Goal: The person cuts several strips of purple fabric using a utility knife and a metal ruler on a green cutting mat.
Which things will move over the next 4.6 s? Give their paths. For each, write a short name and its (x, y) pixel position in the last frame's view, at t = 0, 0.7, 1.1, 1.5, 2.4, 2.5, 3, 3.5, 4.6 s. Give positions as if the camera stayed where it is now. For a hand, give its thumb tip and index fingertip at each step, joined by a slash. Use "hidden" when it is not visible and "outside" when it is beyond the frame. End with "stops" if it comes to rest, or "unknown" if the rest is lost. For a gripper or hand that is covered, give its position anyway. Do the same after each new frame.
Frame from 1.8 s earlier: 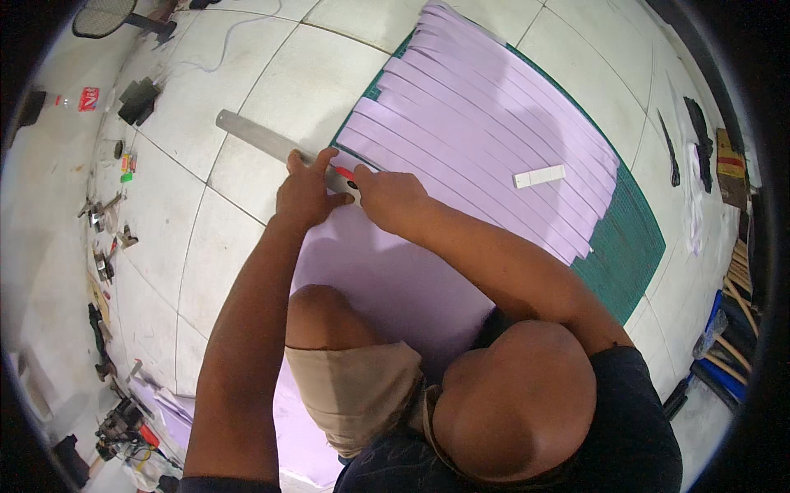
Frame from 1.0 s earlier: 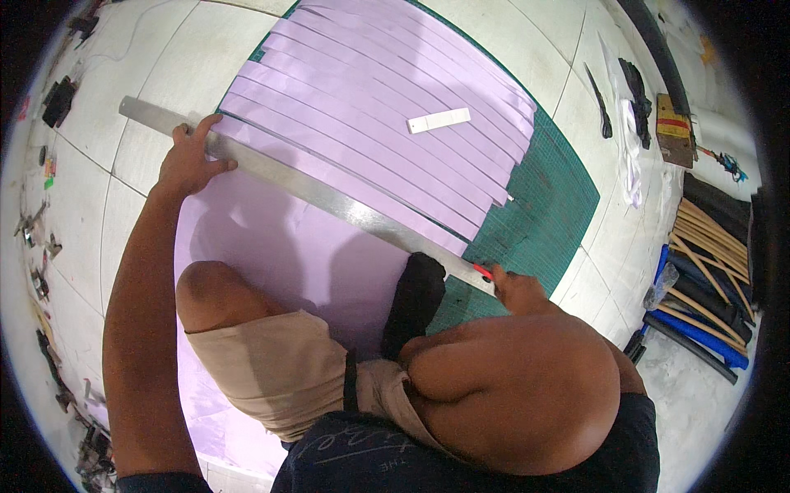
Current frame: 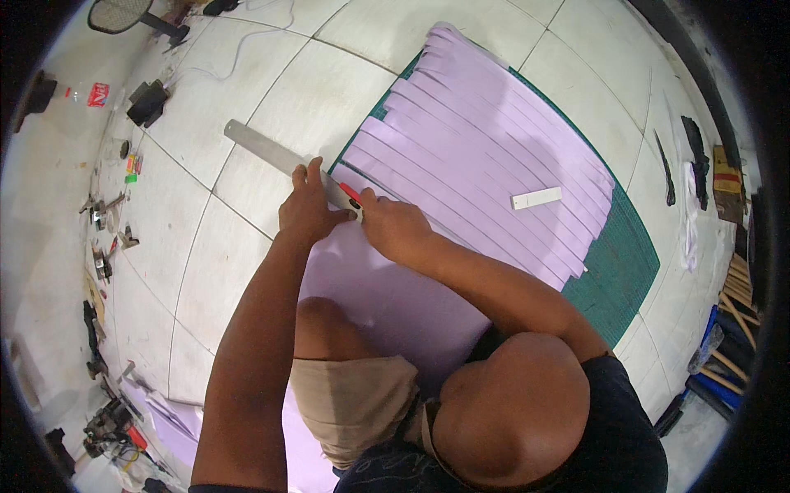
red utility knife: (352, 194) (390, 216) (501, 293) (581, 333) (357, 199) (355, 198) (353, 192) (462, 270) (528, 289)
long metal ruler: (338, 197) (379, 224) (427, 253) (426, 257) (350, 208) (348, 208) (340, 200) (405, 244) (397, 237)
left hand: (349, 219)/(314, 160) (347, 215)/(335, 167) (338, 211)/(327, 162) (338, 212)/(316, 164) (315, 200)/(339, 171) (311, 198)/(337, 170) (309, 188)/(341, 167) (309, 185)/(338, 166) (327, 164)/(317, 157)
right hand: (369, 217)/(375, 207) (411, 235)/(407, 225) (519, 313)/(514, 295) (590, 347)/(592, 338) (384, 224)/(382, 212) (383, 221)/(381, 211) (376, 214)/(374, 204) (483, 291)/(479, 278) (532, 320)/(534, 312)

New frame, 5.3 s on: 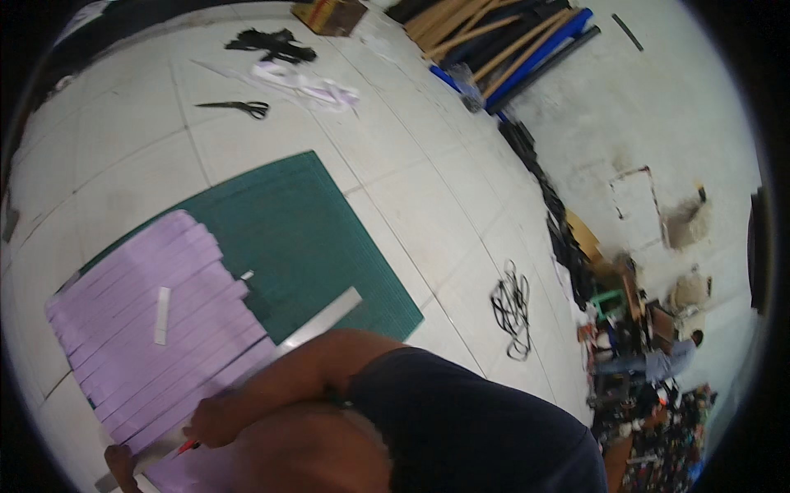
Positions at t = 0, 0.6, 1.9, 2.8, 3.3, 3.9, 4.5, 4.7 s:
red utility knife: (186, 446) (172, 456) (180, 458) (139, 459) (155, 441) (259, 339) (253, 325) (244, 325)
long metal ruler: (315, 327) (279, 336) (255, 384) (165, 449) (177, 432) (208, 408) (215, 407) (215, 407)
purple fabric strip: (235, 373) (235, 373) (235, 373) (235, 373) (235, 373) (235, 373) (194, 400) (191, 403)
left hand: (128, 451)/(124, 452) (117, 460)/(110, 453) (125, 471)/(119, 469) (128, 451)/(123, 456) (123, 450)/(122, 458) (116, 456)/(105, 460) (122, 472)/(120, 482) (123, 478)/(116, 483)
right hand: (211, 441)/(201, 432) (199, 455)/(180, 439) (195, 454)/(188, 456) (154, 453)/(149, 446) (171, 434)/(160, 429) (281, 345)/(273, 330) (260, 351)/(271, 329) (251, 352)/(261, 331)

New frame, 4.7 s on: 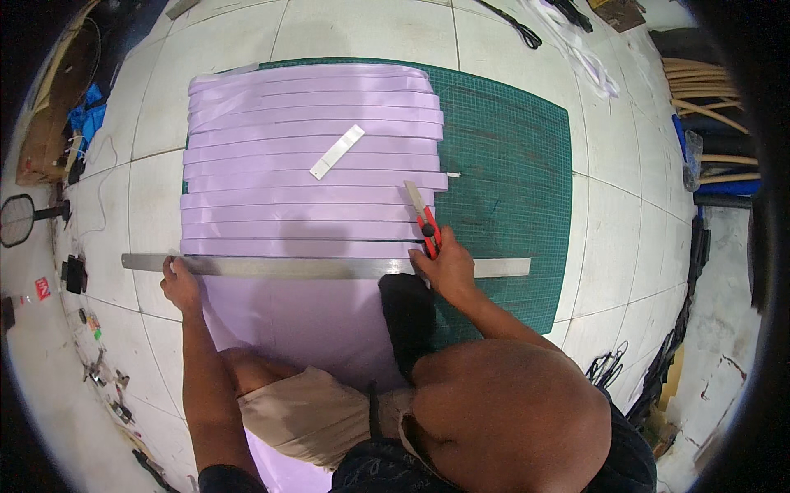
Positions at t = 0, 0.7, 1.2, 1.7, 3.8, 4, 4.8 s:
red utility knife: (427, 226) (429, 234) (444, 227) (442, 232) (497, 228) (499, 228) (484, 252)
long metal ruler: (327, 267) (327, 267) (327, 267) (327, 267) (307, 213) (327, 217) (326, 262)
left hand: (179, 260)/(167, 259) (190, 247)/(182, 251) (189, 242)/(190, 246) (193, 243)/(190, 247) (279, 373)/(246, 377) (284, 374)/(249, 378) (268, 380)/(237, 384)
right hand: (413, 252)/(437, 242) (415, 258)/(432, 246) (425, 249)/(441, 238) (426, 252)/(442, 242) (477, 253)/(481, 223) (485, 255)/(489, 225) (463, 285)/(484, 261)

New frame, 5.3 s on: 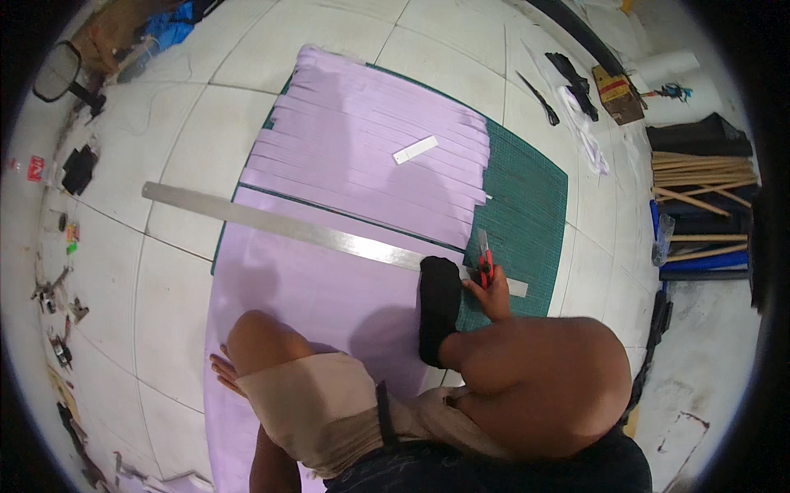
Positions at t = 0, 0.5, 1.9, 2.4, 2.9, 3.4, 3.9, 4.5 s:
red utility knife: (485, 261) (500, 260) (479, 273) (485, 246) (433, 146) (517, 191) (483, 216) (484, 222)
long metal ruler: (339, 240) (341, 234) (354, 248) (339, 250) (340, 262) (346, 263) stops
small white measuring card: (415, 149) (415, 149) (415, 149) (415, 149) (416, 152) (480, 202) (466, 239) (465, 241)
left hand: (258, 351)/(225, 348) (195, 327)/(182, 321) (279, 237)/(239, 211) (281, 237)/(238, 210) (281, 242)/(234, 215) stops
right hand: (464, 283)/(485, 273) (469, 308)/(482, 296) (468, 289)/(485, 273) (475, 251)/(483, 240) (432, 163)/(433, 142) (491, 199)/(496, 192) (469, 231)/(471, 219) (467, 234)/(471, 223)

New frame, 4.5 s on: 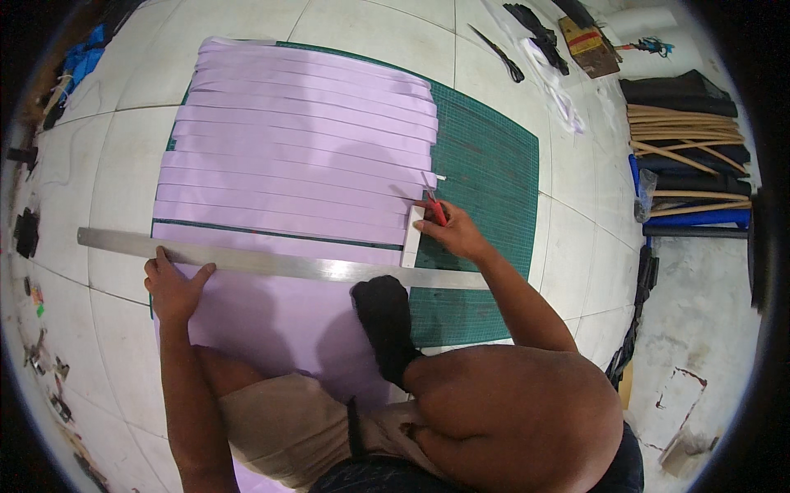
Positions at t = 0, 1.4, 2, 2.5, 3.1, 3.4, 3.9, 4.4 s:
red utility knife: (436, 207) (340, 144) (189, 155) (187, 160) (207, 154) (382, 163) (427, 202) (428, 205)
long metal ruler: (296, 267) (241, 259) (214, 257) (212, 256) (228, 258) (266, 263) (291, 263) (294, 263)
small white measuring card: (412, 237) (289, 199) (159, 213) (158, 211) (161, 212) (331, 211) (409, 238) (410, 237)
right hand: (415, 226)/(421, 209) (316, 173)/(326, 160) (179, 184)/(191, 171) (175, 187)/(189, 170) (190, 182)/(204, 169) (356, 187)/(364, 176) (414, 216)/(417, 206) (411, 218)/(415, 208)

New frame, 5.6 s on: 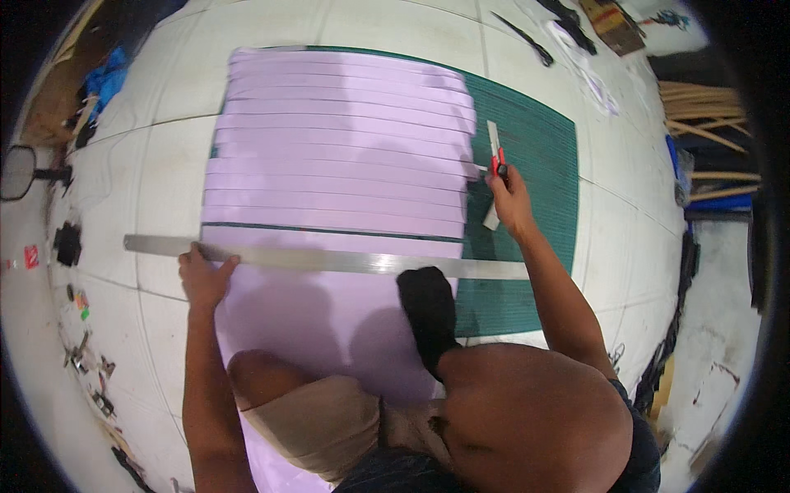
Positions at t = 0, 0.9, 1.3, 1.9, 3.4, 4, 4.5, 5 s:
red utility knife: (497, 160) (231, 243) (230, 243) (425, 256) (227, 245) (341, 249) (501, 261) (470, 227)
long metal ruler: (339, 261) (225, 253) (233, 252) (320, 256) (225, 255) (299, 256) (327, 257) (310, 253)
left hand: (233, 260)/(193, 245) (242, 264)/(191, 241) (241, 266)/(208, 230) (235, 263)/(204, 228) (243, 265)/(195, 230) (238, 263)/(207, 225) (234, 264)/(204, 226) (239, 260)/(200, 227)
right hand: (484, 174)/(493, 178) (253, 251)/(252, 239) (254, 250)/(252, 242) (450, 266)/(444, 257) (250, 251)/(248, 241) (363, 255)/(364, 246) (517, 268)/(517, 258) (482, 240)/(479, 226)

